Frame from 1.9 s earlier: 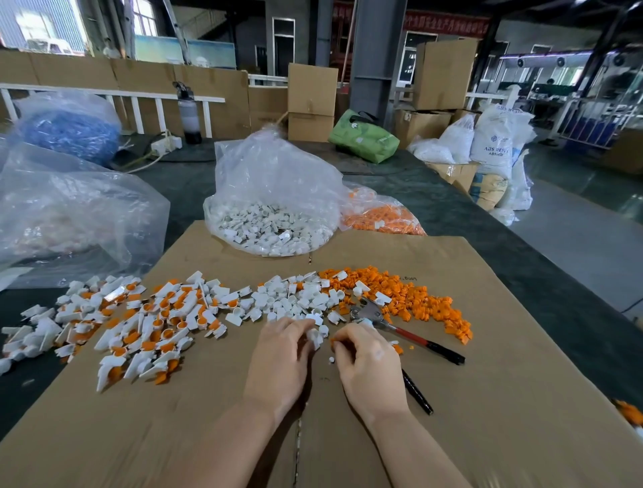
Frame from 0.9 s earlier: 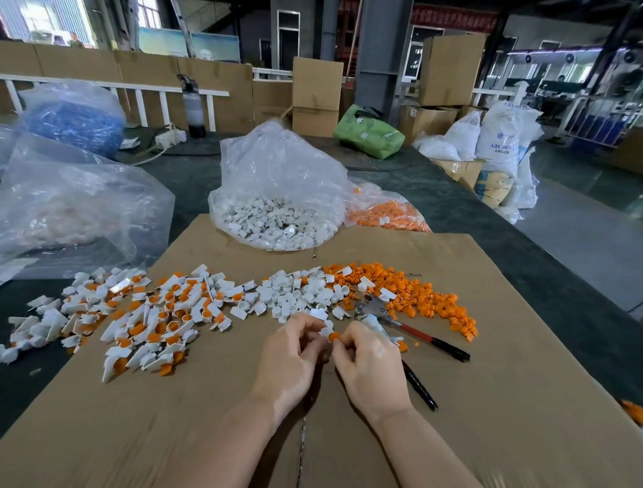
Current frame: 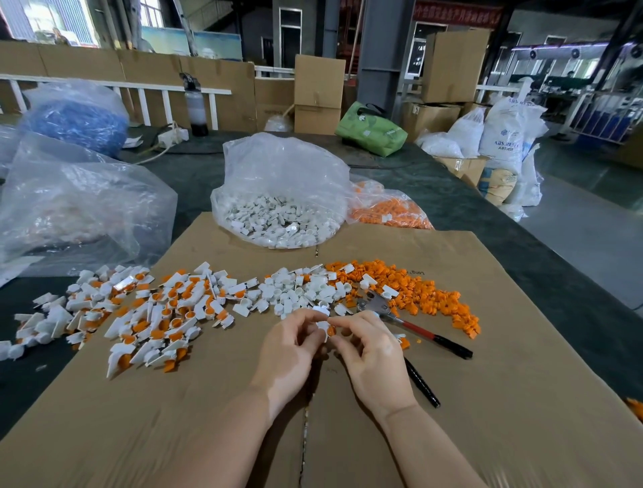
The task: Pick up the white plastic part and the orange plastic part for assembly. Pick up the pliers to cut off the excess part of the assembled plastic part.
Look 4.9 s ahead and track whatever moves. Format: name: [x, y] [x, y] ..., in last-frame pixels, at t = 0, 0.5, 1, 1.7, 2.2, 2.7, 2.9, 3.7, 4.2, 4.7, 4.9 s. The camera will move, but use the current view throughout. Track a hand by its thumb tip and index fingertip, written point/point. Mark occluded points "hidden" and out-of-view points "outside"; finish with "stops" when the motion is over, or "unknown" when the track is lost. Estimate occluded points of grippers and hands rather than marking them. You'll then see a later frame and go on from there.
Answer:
pliers with red and black handles: [404, 324] [404, 324] [404, 324] [391, 329] [381, 321] [357, 341] [357, 338] [363, 331] [361, 333] [356, 339] [356, 340]
white plastic part: [323, 328] [324, 327] [323, 328] [324, 322] [317, 313] [303, 304] [304, 303] [307, 301] [305, 299] [302, 306] [301, 303]
orange plastic part: [331, 331] [332, 330] [331, 331] [330, 326] [323, 315] hidden hidden hidden hidden hidden hidden
left hand: [320, 329]/[330, 319] [321, 328]/[329, 317] [320, 329]/[329, 319] [326, 321]/[327, 314] [321, 313]/[319, 305] [310, 305]/[310, 298] [309, 304]/[312, 296] [312, 303]/[313, 297] [311, 303]/[312, 298] [308, 309]/[310, 304] [307, 306]/[308, 301]
right hand: [334, 333]/[326, 317] [334, 332]/[328, 316] [336, 333]/[327, 316] [383, 335]/[414, 307] [372, 321]/[389, 320] [338, 322]/[362, 355] [347, 350]/[358, 351] [358, 351]/[367, 348] [357, 356]/[358, 349] [350, 349]/[363, 344] [349, 353]/[359, 350]

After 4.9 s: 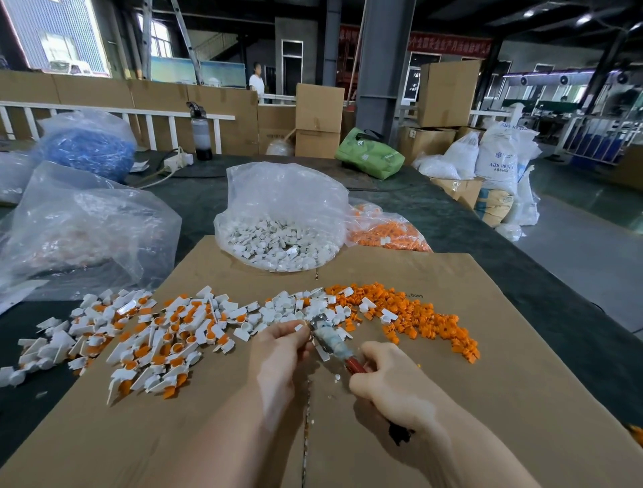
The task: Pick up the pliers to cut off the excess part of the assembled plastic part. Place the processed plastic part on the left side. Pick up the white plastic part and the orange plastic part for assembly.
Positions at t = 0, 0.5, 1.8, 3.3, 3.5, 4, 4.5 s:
pliers with red and black handles: [355, 366] [390, 349] [404, 343] stops
white plastic part: [300, 328] hidden [326, 352] [243, 333] stops
left hand: [307, 330]/[307, 325] [307, 335]/[311, 330] [336, 361]/[333, 341] [329, 343]/[336, 321] [332, 348]/[330, 339] [325, 345]/[325, 336] [329, 343]/[330, 343]
right hand: [349, 380]/[358, 376] [377, 352]/[406, 328] [334, 359]/[334, 360] [363, 359]/[353, 337] [356, 356]/[344, 342] [346, 356]/[345, 359] [343, 349]/[343, 351]

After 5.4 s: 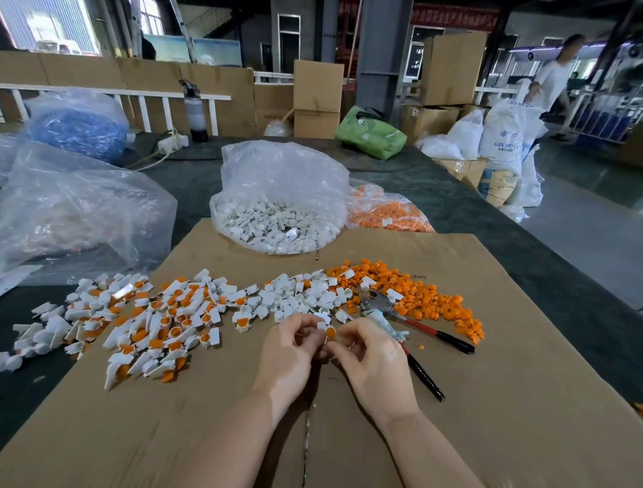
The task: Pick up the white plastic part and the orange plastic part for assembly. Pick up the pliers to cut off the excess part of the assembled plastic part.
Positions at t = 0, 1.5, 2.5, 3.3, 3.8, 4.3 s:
pliers with red and black handles: [406, 327] [392, 328] [356, 364] [358, 365] [356, 362] [353, 362]
white plastic part: [325, 329] [321, 317] [306, 318] [303, 319] [301, 319] [299, 323]
orange plastic part: [331, 333] [330, 322] [312, 316] hidden hidden hidden
left hand: [321, 330]/[325, 323] [326, 321]/[323, 311] [312, 320]/[310, 315] [308, 323]/[310, 317] [307, 322]/[306, 316] [300, 329]/[305, 323]
right hand: [328, 341]/[336, 336] [388, 328]/[415, 310] [346, 337]/[349, 371] [346, 379]/[349, 375] [355, 374]/[353, 367] [334, 375]/[340, 351]

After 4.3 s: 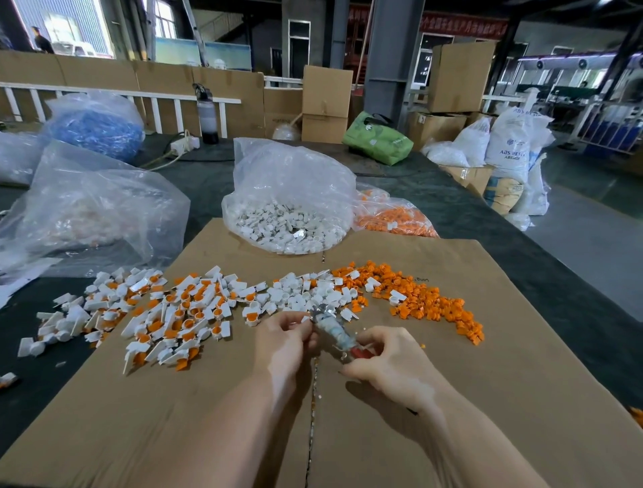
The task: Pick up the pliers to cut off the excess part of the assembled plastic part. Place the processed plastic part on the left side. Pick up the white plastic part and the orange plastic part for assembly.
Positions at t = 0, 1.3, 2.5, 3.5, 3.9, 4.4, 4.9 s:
pliers with red and black handles: [359, 351] [407, 332] stops
white plastic part: [305, 319] [328, 335] hidden [220, 327] stops
orange plastic part: hidden [330, 343] hidden [215, 321] stops
orange plastic part: hidden hidden hidden [356, 335] [353, 337] [349, 338] [342, 331]
left hand: [307, 325]/[312, 319] [337, 352]/[335, 327] [242, 327]/[253, 300] [326, 330]/[332, 321] [326, 332]/[332, 309] [335, 331]/[329, 326] [328, 326]/[329, 334]
right hand: [338, 368]/[345, 346] [337, 342]/[333, 339] [387, 326]/[373, 318] [363, 326]/[355, 325] [358, 331]/[350, 328] [355, 333]/[347, 330] [344, 332]/[349, 338]

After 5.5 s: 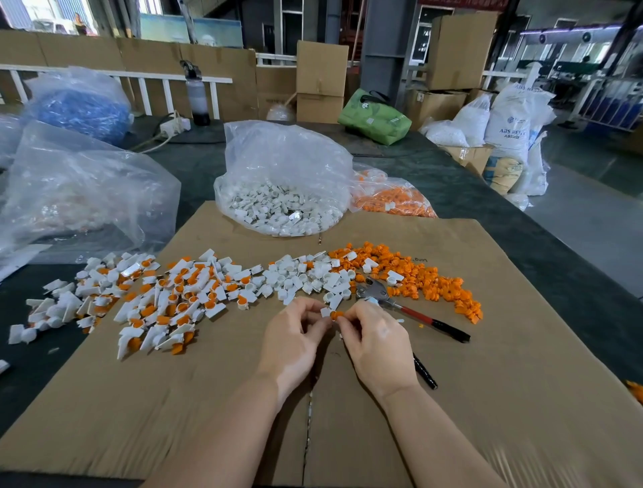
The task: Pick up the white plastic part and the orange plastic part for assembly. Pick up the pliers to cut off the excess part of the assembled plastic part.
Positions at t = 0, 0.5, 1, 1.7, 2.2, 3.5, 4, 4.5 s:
pliers with red and black handles: [405, 311] [405, 311] [405, 311] [405, 311] [389, 316] [362, 319] [363, 321] [396, 312]
white plastic part: [327, 312] [326, 314] [325, 313] [323, 309] [314, 301] [308, 287] [303, 293] [324, 311]
orange plastic part: [336, 315] [334, 318] [331, 318] [330, 315] [322, 304] hidden hidden [325, 318]
left hand: [330, 314]/[330, 308] [328, 313]/[334, 313] [320, 311]/[328, 307] [326, 307]/[325, 305] [320, 299]/[319, 303] [314, 291]/[312, 292] [309, 294]/[307, 299] [316, 303]/[331, 297]
right hand: [339, 316]/[348, 326] [334, 321]/[342, 329] [334, 321]/[327, 305] [352, 317]/[356, 297] [382, 316]/[403, 307] [356, 338]/[358, 335] [346, 337]/[358, 330] [351, 314]/[345, 292]

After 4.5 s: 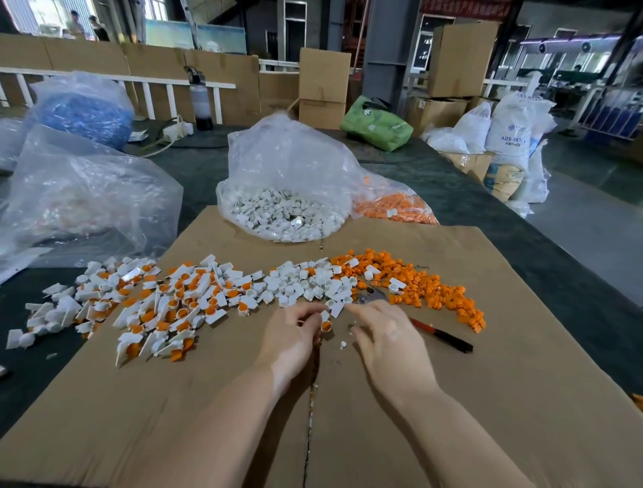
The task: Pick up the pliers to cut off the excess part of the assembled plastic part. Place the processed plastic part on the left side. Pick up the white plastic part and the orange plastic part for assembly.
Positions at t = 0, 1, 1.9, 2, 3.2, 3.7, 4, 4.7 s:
white plastic part: [325, 319] [325, 333] hidden hidden hidden hidden hidden hidden
white plastic part: hidden hidden [297, 315] [300, 318] [325, 319] stops
left hand: [317, 311]/[332, 305] [338, 337]/[341, 316] [279, 305]/[287, 293] [287, 313]/[303, 292] [324, 309]/[329, 309] [324, 315]/[328, 310] [325, 318]/[331, 316] [328, 323]/[333, 326]
right hand: [352, 322]/[346, 300] [335, 336]/[326, 335] [425, 313]/[411, 298] [422, 309]/[413, 303] [351, 323]/[342, 300] [351, 327]/[343, 315] [343, 326]/[339, 324] [333, 331]/[338, 338]

